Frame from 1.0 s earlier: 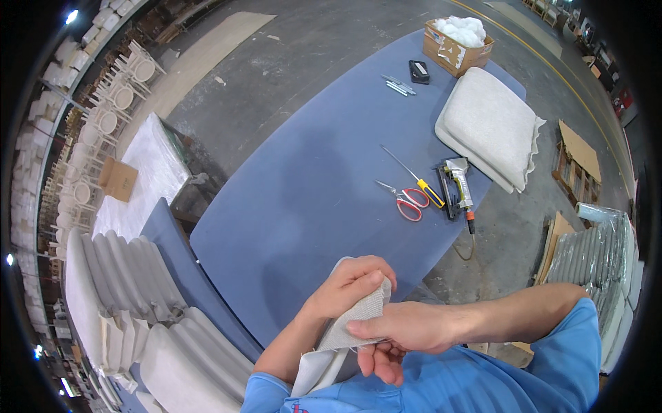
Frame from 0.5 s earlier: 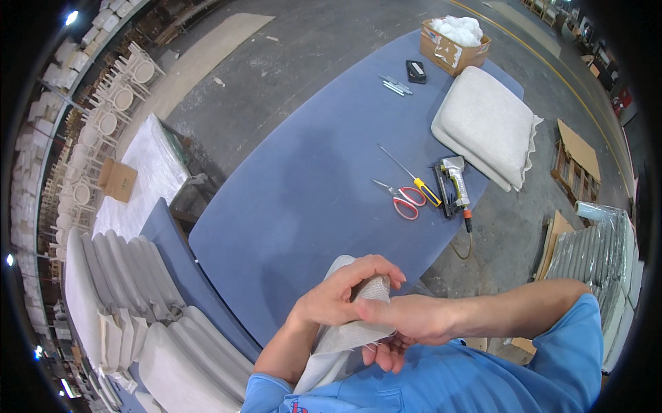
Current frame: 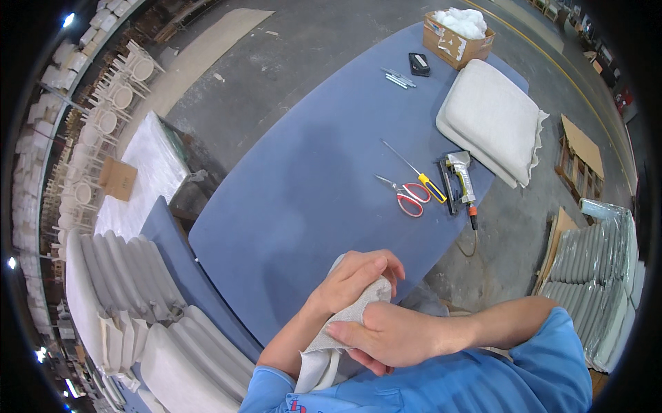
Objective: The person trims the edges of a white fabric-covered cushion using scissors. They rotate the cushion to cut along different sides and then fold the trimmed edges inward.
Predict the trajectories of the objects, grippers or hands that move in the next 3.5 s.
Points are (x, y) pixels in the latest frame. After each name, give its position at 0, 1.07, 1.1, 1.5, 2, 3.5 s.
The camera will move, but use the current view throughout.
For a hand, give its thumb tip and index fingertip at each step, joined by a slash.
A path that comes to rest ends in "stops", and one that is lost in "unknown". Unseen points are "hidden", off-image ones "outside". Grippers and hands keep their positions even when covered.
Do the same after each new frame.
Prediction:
white fabric-covered cushion: (344, 322) (327, 321) (327, 320) (321, 320) (316, 323) (306, 321)
left hand: (383, 258)/(399, 278) (346, 285)/(351, 279) (345, 286)/(350, 280) (336, 289)/(346, 286) (330, 296)/(337, 293) (325, 301)/(329, 292)
right hand: (332, 323)/(371, 364) (316, 343)/(326, 353) (315, 343)/(325, 354) (307, 342)/(323, 354) (310, 346)/(315, 353) (311, 349)/(298, 339)

